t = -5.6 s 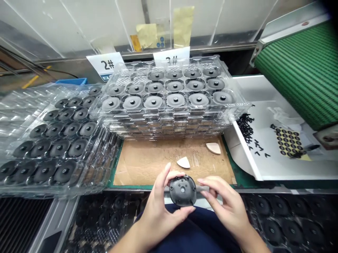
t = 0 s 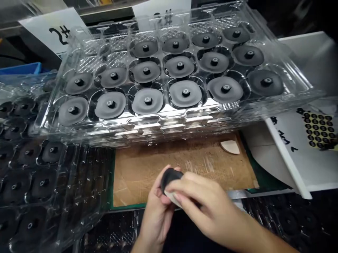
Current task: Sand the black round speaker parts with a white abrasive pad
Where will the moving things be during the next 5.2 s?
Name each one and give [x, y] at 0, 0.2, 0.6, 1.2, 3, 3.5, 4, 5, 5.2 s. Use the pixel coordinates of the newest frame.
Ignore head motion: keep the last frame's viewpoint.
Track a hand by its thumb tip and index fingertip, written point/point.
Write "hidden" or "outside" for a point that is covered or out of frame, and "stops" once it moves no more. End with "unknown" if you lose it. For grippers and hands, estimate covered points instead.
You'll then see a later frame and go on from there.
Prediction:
black round speaker part: [171, 182] [165, 192] [177, 211] [174, 207] hidden hidden hidden hidden hidden
black round speaker part: hidden hidden hidden hidden hidden hidden [319, 179] [159, 241] [156, 224]
white triangular abrasive pad: [173, 197] [159, 183] [172, 198] [194, 182] [194, 176] stops
left hand: [169, 190]/[168, 168] [170, 198]/[168, 172] [164, 223]/[176, 181] [152, 217]/[172, 181] unknown
right hand: [176, 192]/[164, 194] [173, 198]/[160, 195] [189, 198]/[175, 204] [195, 178]/[189, 175] [297, 130]/[294, 123] unknown

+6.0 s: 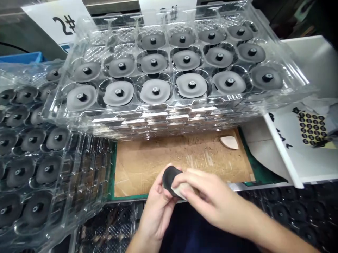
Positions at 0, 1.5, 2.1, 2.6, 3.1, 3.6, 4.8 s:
black round speaker part: [173, 181] [167, 181] [168, 203] [182, 220] [186, 205] [173, 198] [181, 239]
white triangular abrasive pad: [180, 190] [196, 172] [168, 186] [200, 204] [170, 214] [207, 166] [175, 183]
left hand: [176, 183]/[173, 165] [159, 188]/[162, 167] [163, 206]/[169, 175] [173, 247]/[177, 190] [185, 229]/[192, 193] [167, 215]/[172, 177] [177, 239]/[194, 211]
right hand: [175, 183]/[166, 188] [198, 172]/[192, 167] [184, 204]/[170, 192] [203, 228]/[189, 224] [192, 239]/[167, 241] [200, 180]/[191, 168] [185, 211]/[168, 210]

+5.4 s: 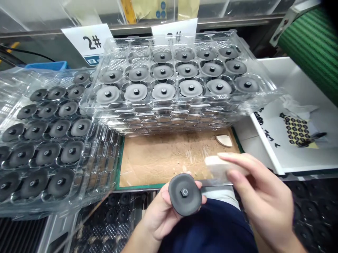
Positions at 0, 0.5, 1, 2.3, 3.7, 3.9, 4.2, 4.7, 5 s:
black round speaker part: [185, 194] [182, 192] [179, 190] [176, 190] hidden hidden [166, 186] [178, 190] [188, 197]
white triangular abrasive pad: [220, 167] [183, 192] [153, 232] [181, 175] [179, 183] [191, 168] [186, 185] [184, 204] [205, 196]
right hand: [214, 175]/[203, 166] [195, 201]/[174, 203] [176, 209]/[157, 211] [195, 189]/[178, 189] [196, 185]/[177, 185] [197, 169]/[183, 169] [190, 180]/[184, 180] [181, 203]/[166, 200] [209, 195]/[194, 190]

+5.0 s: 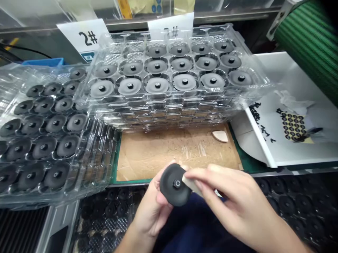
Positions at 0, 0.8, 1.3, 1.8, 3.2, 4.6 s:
black round speaker part: [176, 185] [158, 193] [165, 189] [164, 166] [160, 176] [155, 186]
white triangular abrasive pad: [192, 184] [181, 168] [153, 174] [146, 176] hidden [172, 156]
left hand: [166, 198]/[173, 166] [149, 194]/[170, 175] [156, 202]/[172, 168] [155, 182]/[166, 156] [153, 172]/[167, 160] [163, 198]/[133, 170]
right hand: [196, 184]/[182, 179] [184, 164]/[177, 164] [172, 179]/[154, 179] [166, 167]/[148, 167] [160, 164]/[147, 170] [180, 176]/[174, 171]

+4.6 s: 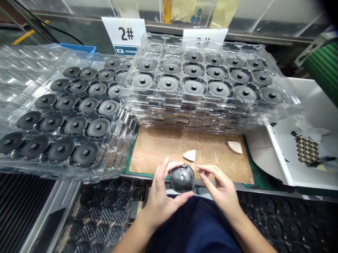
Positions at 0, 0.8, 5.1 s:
black round speaker part: [182, 179] [195, 200] hidden
left hand: [185, 192]/[166, 159] [204, 217]/[186, 159] [202, 192]/[211, 178]
right hand: [202, 175]/[197, 168] [201, 207]/[198, 200] [212, 176]/[190, 178]

